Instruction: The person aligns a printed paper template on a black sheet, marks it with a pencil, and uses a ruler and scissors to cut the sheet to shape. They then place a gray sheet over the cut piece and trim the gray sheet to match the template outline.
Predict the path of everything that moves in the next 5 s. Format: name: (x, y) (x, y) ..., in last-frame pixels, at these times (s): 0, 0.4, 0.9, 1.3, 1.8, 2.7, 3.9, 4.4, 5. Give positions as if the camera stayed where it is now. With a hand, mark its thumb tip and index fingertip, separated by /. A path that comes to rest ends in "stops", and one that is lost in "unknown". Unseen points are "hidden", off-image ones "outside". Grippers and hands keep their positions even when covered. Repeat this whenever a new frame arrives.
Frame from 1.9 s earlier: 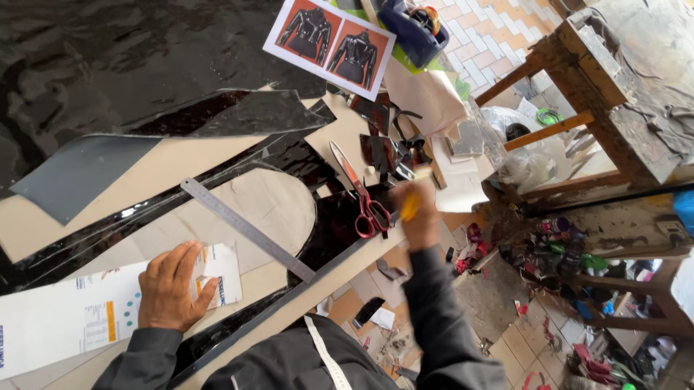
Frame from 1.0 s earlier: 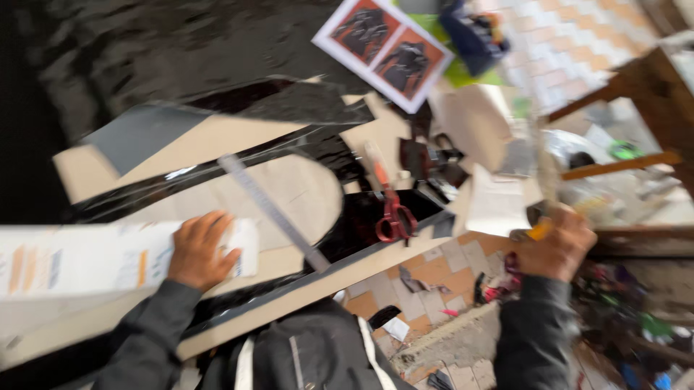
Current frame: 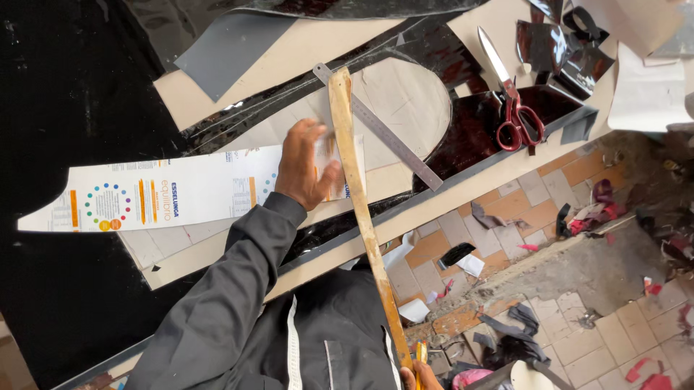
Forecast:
printed cardboard template: (190, 192) (202, 188) (207, 189) (208, 189) (202, 189) (198, 185) (219, 189) (190, 184) (204, 206)
long wooden curved ruler: (369, 233) (365, 243) (363, 238) (364, 238) (369, 240) (359, 218) (431, 194) (509, 12) outside
yellow pencil: (421, 355) (417, 361) (423, 371) (425, 368) (435, 248) (372, 154) (480, 297) (548, 53) outside
left hand: (334, 162)/(323, 129) (350, 182)/(344, 137) (351, 186)/(341, 139) (351, 185)/(341, 138) (351, 185)/(342, 135) (353, 186)/(343, 138) (344, 192)/(343, 148) (292, 200)/(318, 151) (300, 190)/(297, 154)
right hand: (403, 357)/(411, 354) (397, 367)/(406, 364) (406, 372)/(413, 369) (408, 369)/(414, 364) (466, 251)/(422, 229) (375, 144)/(362, 142) (429, 258)/(445, 239) (531, 72)/(551, 24) (500, 132)/(505, 124)

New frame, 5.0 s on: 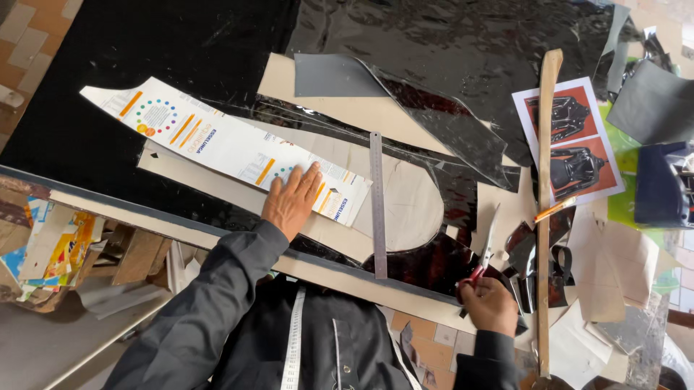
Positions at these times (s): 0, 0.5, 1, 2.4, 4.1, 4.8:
printed cardboard template: (228, 146) (214, 155) (212, 147) (215, 151) (58, 44) (131, 53)
red-handled scissors: (480, 265) (385, 286) (330, 236) (331, 197) (451, 237) (451, 237)
left hand: (299, 196)/(320, 171) (311, 192)/(331, 163) (317, 194)/(339, 167) (319, 195)/(339, 169) outside outside
right hand: (468, 286)/(477, 285) (386, 306)/(383, 322) (347, 258)/(344, 287) (346, 214)/(341, 244) (411, 226)/(425, 225) (374, 261)/(391, 267)

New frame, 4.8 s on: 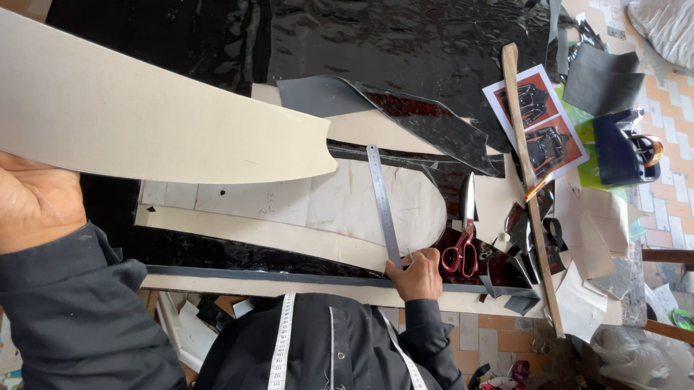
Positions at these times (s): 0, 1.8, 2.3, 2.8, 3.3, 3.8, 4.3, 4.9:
printed cardboard template: (130, 119) (306, 196) (305, 174) (281, 188) (285, 189) (307, 183) (284, 175) (316, 217)
steel ruler: (384, 208) hidden hidden (506, 192) stops
left hand: outside/(5, 78) (180, 207)/(177, 193) (164, 190)/(139, 176) (160, 204)/(151, 189) (161, 202)/(149, 189) (162, 188)/(151, 171) (141, 190)/(130, 173) (134, 227)/(132, 211)
right hand: (390, 267)/(406, 269) (389, 175)/(402, 176) (411, 195)/(417, 200) (397, 204)/(412, 202) (394, 204)/(412, 202) (389, 201)/(408, 196) (407, 225)/(419, 215) (421, 249)/(433, 244)

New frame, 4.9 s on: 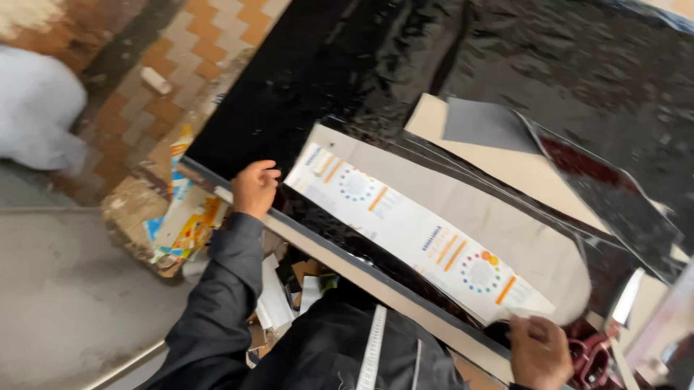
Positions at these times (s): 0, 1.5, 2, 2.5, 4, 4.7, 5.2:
printed cardboard template: (412, 231) (392, 225) (400, 227) (400, 227) (458, 137) (434, 186) (438, 180)
gray-backed glossy leather piece: (558, 163) (558, 163) (556, 160) (556, 156) (432, 182) hidden hidden
left hand: (267, 176)/(270, 162) (272, 182)/(267, 173) (418, 126)/(415, 104) (459, 115)/(458, 106) (334, 88)/(336, 85) (327, 132)/(329, 111) (328, 148)/(324, 133)
right hand: (513, 313)/(530, 314) (517, 313)/(538, 297) (641, 268)/(669, 265) (639, 267)/(644, 270) (620, 242)/(631, 234) (575, 291)/(582, 275) (568, 284)/(582, 276)

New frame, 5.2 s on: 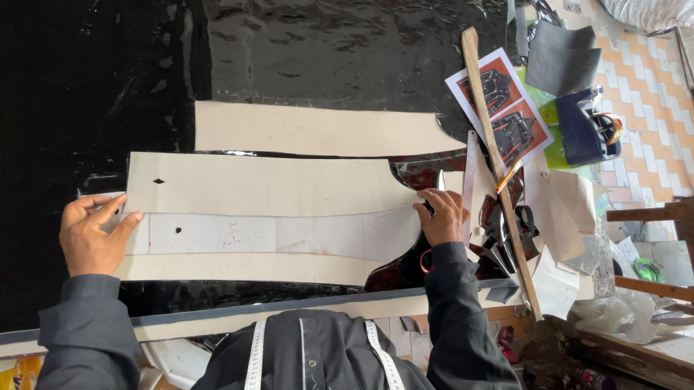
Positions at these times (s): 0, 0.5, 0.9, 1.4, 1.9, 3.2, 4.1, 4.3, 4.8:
printed cardboard template: (271, 185) (277, 183) (274, 187) (291, 189) (281, 182) (286, 186) (298, 184) (277, 185) (277, 189)
left hand: (142, 218)/(126, 205) (142, 215)/(129, 206) (139, 218)/(127, 208) (135, 217)/(121, 206) (145, 222)/(138, 213) (132, 232)/(131, 220) (129, 220)/(134, 206) (134, 228)/(142, 210) (129, 240)/(135, 225)
right hand: (416, 206)/(421, 194) (417, 203)/(423, 194) (414, 204)/(422, 197) (405, 215)/(420, 206) (410, 207)/(429, 197) (404, 208)/(416, 194) (398, 217)/(408, 208) (399, 215)/(413, 201) (408, 215)/(414, 201)

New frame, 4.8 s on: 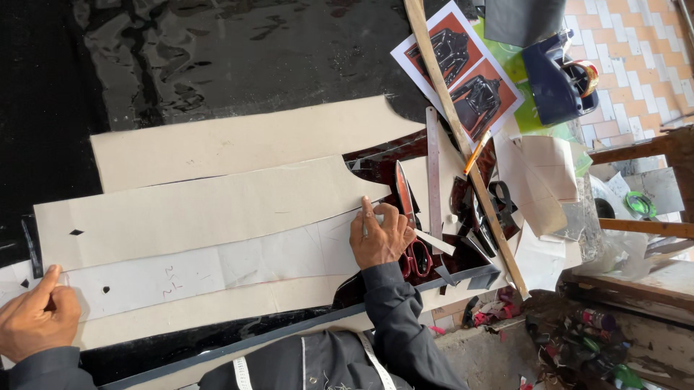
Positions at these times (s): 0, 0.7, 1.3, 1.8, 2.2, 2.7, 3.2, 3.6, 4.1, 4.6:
printed cardboard template: (206, 211) (203, 209) (198, 210) (202, 213) (201, 212) (205, 208) (221, 207) (220, 208) (212, 205) (215, 205)
left hand: (48, 297)/(52, 279) (45, 291)/(49, 276) (45, 288)/(43, 274) (45, 287)/(40, 276) (39, 289)/(37, 275) (38, 294)/(39, 274) (47, 287)/(56, 270) stops
right hand: (360, 215)/(364, 199) (359, 216)/(365, 199) (356, 220)/(356, 203) (355, 220)/(357, 204) (355, 221)/(356, 206) (352, 305)/(341, 299) outside (334, 263)/(323, 237) (333, 231)/(343, 204) (332, 233)/(345, 205)

